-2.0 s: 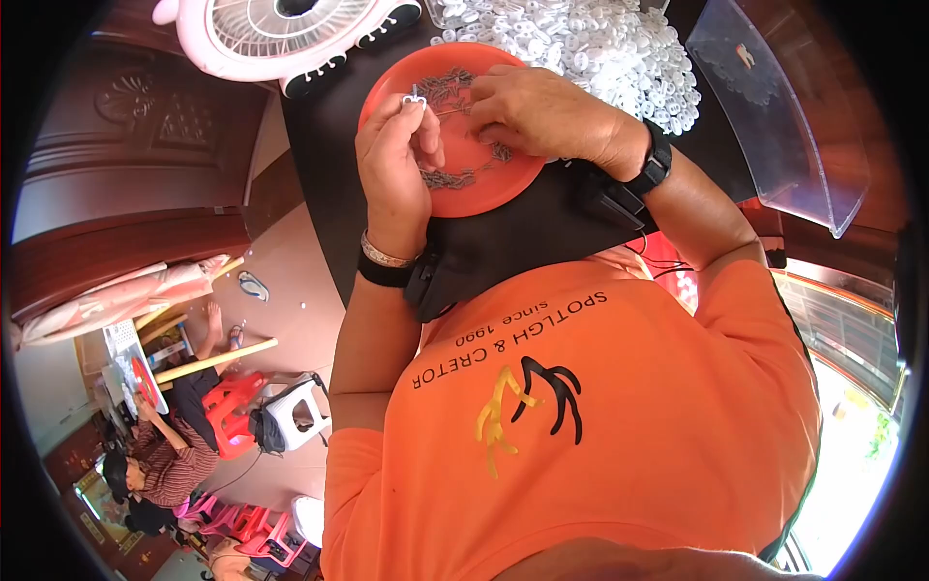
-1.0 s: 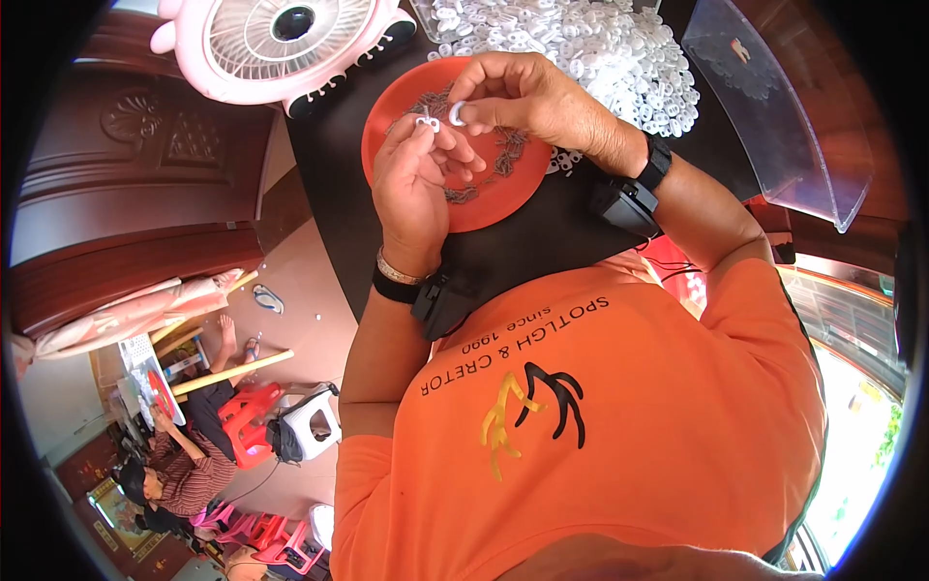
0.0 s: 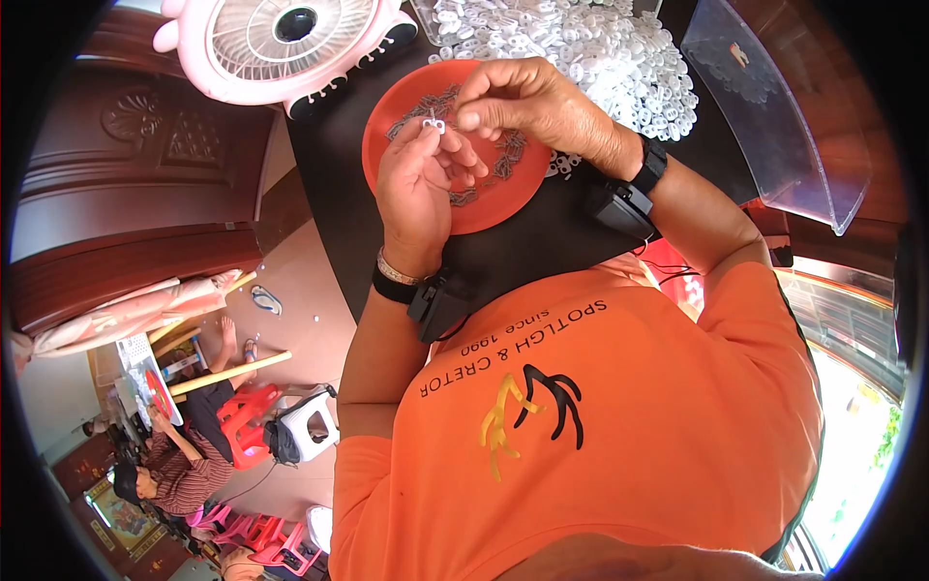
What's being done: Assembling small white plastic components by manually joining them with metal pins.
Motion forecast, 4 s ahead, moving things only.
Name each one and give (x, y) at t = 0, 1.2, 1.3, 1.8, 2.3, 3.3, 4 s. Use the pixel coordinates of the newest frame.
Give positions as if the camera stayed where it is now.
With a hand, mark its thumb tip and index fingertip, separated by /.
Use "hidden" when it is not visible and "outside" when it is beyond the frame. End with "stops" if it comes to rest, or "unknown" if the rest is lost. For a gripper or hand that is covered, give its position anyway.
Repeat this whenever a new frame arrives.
white plastic two-hole base piece: (434, 125) (460, 131) (457, 130) (450, 130) (457, 139) stops
left hand: (425, 127)/(448, 141) (453, 133)/(467, 157) (453, 135)/(467, 155) (439, 133)/(466, 139) (441, 133)/(471, 137) (434, 135)/(458, 144) (429, 130)/(448, 158)
right hand: (466, 116)/(459, 118) (468, 118)/(454, 112) (467, 125)/(452, 117) (469, 135)/(446, 113) (461, 156)/(441, 122) (458, 166)/(445, 123) (456, 159)/(447, 136)

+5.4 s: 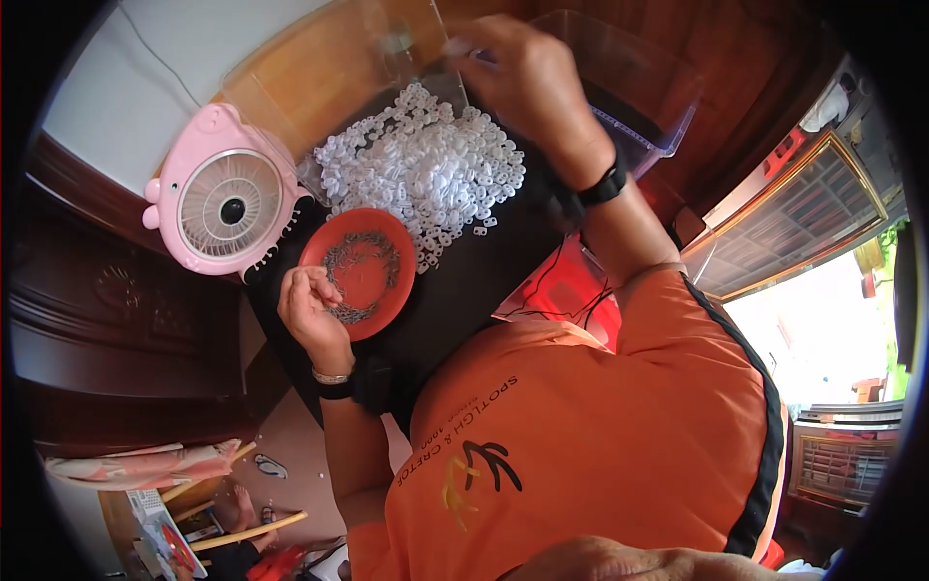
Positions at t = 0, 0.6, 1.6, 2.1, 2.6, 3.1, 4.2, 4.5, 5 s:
left hand: (295, 271)/(318, 273) (307, 266)/(329, 272) (310, 271)/(331, 276) (273, 254)/(300, 256) (275, 272)/(286, 276) (284, 268)/(295, 273) (308, 262)/(320, 268) (330, 254)/(349, 262) (324, 258)/(344, 261)
right hand: (459, 63)/(453, 28) (594, 114)/(598, 108) (590, 109)/(584, 95) (428, 160)/(419, 146) (372, 207)/(366, 206) (378, 264)/(369, 262) (380, 175)/(378, 169) (348, 247)/(347, 251) (349, 268)/(339, 253)

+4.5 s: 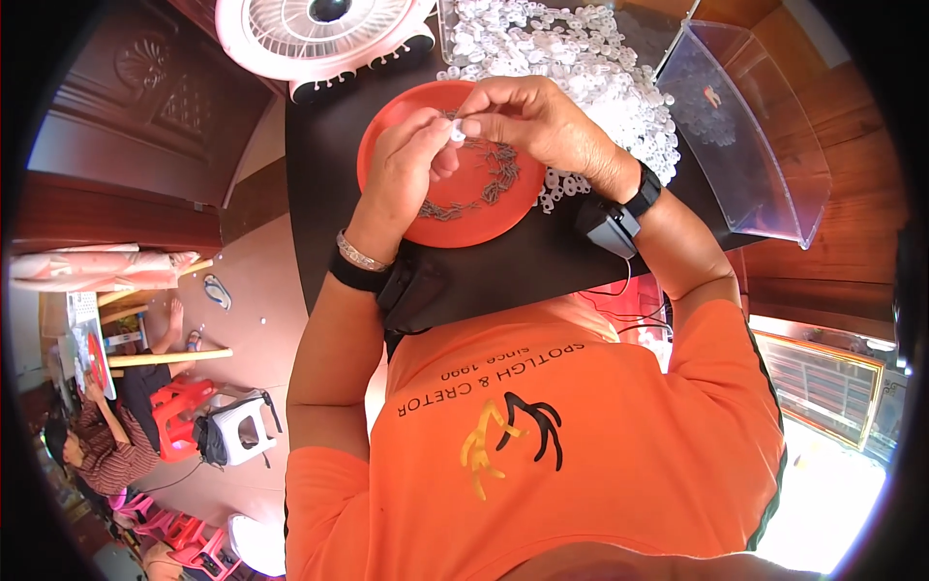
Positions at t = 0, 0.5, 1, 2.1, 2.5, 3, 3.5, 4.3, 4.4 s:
white plastic oval cap: (457, 131) (446, 129) (451, 129) (433, 172) stops
left hand: (440, 118)/(453, 141) (429, 118)/(448, 135) (435, 122)/(453, 138) (415, 111)/(421, 126) (402, 113)/(412, 125) (385, 108)/(396, 121) (399, 107)/(411, 118) (416, 107)/(426, 117) (426, 110)/(436, 121)
right hand: (469, 125)/(462, 126) (453, 148)/(451, 123) (456, 141)/(460, 124) (503, 88)/(513, 81) (549, 76)/(560, 74) (554, 120)/(561, 113) (557, 125)/(555, 115) (548, 186)/(554, 175) (527, 149)/(535, 144)

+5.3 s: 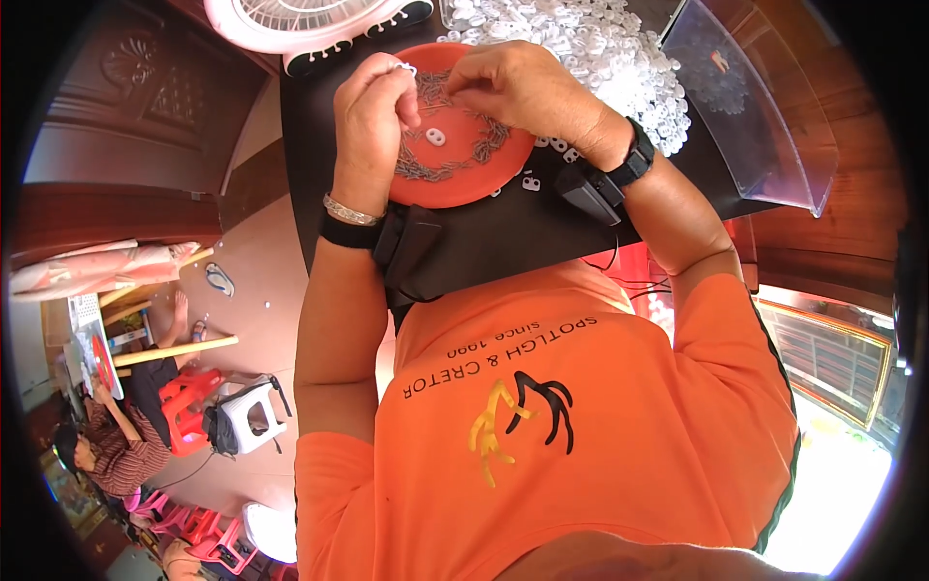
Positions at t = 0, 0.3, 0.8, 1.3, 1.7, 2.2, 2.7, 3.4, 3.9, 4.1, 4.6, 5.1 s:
white plastic two-hole base piece: (408, 68) (402, 69) (409, 68) (415, 72) (435, 81) (443, 86) (443, 85) (448, 91) (447, 84) (441, 83) (402, 69) (397, 66)
small metal pin: hidden hidden hidden hidden (446, 71) (446, 77) (446, 79) (444, 77) (443, 75) (442, 74) (403, 59) (398, 58)
left hand: (406, 72)/(415, 89) (400, 70)/(410, 93) (408, 72)/(416, 91) (414, 76)/(421, 96) (430, 82)/(436, 103) (442, 88)/(446, 103) (435, 86)/(441, 109) (443, 91)/(444, 110) (444, 83)/(448, 105) (436, 82)/(439, 103) (398, 71)/(406, 94) (395, 69)/(403, 92)
right hand: (464, 96)/(459, 88) (489, 126)/(487, 121) (482, 132)/(481, 126) (473, 118)/(465, 104) (458, 56)/(447, 61) (449, 65)/(450, 80) (447, 68)/(449, 83) (443, 75)/(449, 89) (445, 68)/(446, 82) (446, 63)/(442, 74) (474, 114)/(466, 106) (447, 143)/(434, 130)

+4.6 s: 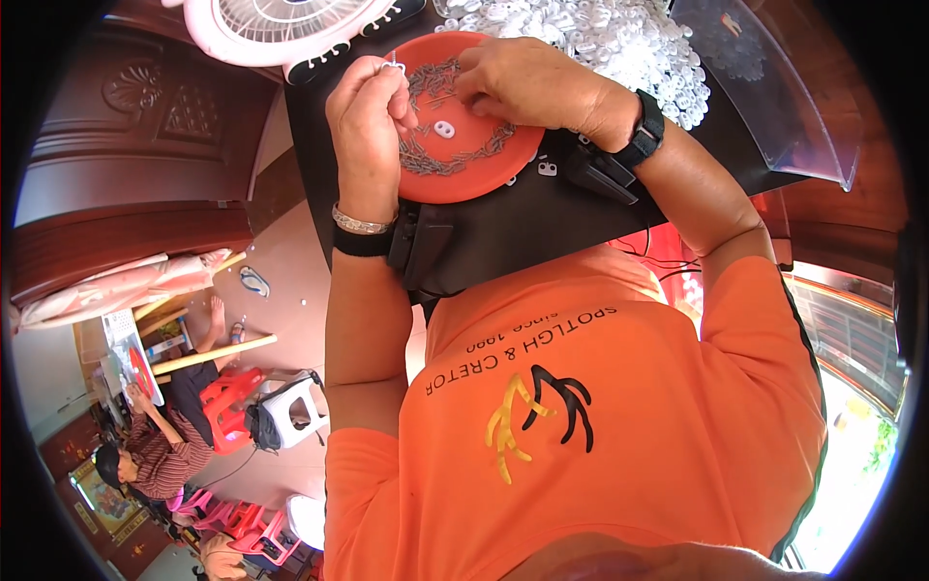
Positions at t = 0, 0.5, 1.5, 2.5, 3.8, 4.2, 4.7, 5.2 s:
white plastic oval cap: (444, 129) (443, 129) (445, 54) (436, 71) (438, 68) (434, 64) (429, 64) (433, 72)
white plastic two-hole base piece: (395, 67) (389, 65) (440, 79) (433, 80) (444, 78) (439, 75) (428, 75) (431, 79)
small metal pin: (395, 57) (389, 56) (440, 69) hidden hidden hidden hidden hidden
left hand: (391, 69)/(403, 91) (388, 68)/(400, 89) (436, 80)/(438, 104) (421, 77)/(431, 98) (435, 77)/(440, 109) (435, 78)/(441, 100) (426, 79)/(436, 100) (420, 76)/(442, 88)
right hand: (481, 102)/(472, 94) (457, 134)/(442, 123) (450, 47)/(439, 46) (444, 69)/(427, 68) (447, 65)/(439, 68) (447, 64)/(432, 61) (445, 74)/(426, 66) (444, 98)/(423, 80)

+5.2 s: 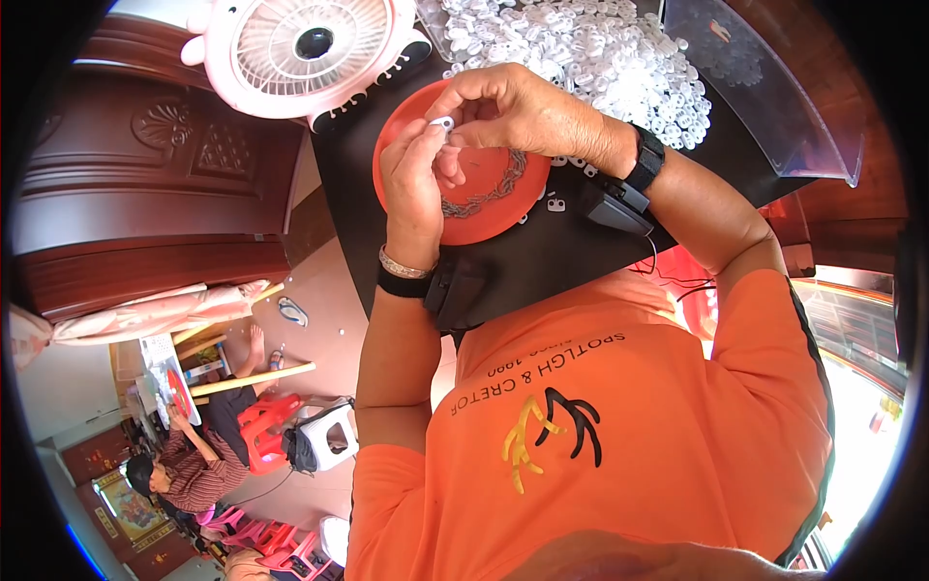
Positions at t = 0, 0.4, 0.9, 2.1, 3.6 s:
left hand: (431, 126)/(453, 134) (426, 126)/(447, 139) (425, 127)/(441, 152) (426, 131)/(442, 158) (418, 115)/(436, 133)
right hand: (455, 146)/(434, 130) (451, 154)/(441, 124) (450, 157)/(441, 128) (452, 165)/(442, 133) (563, 188)/(555, 176)

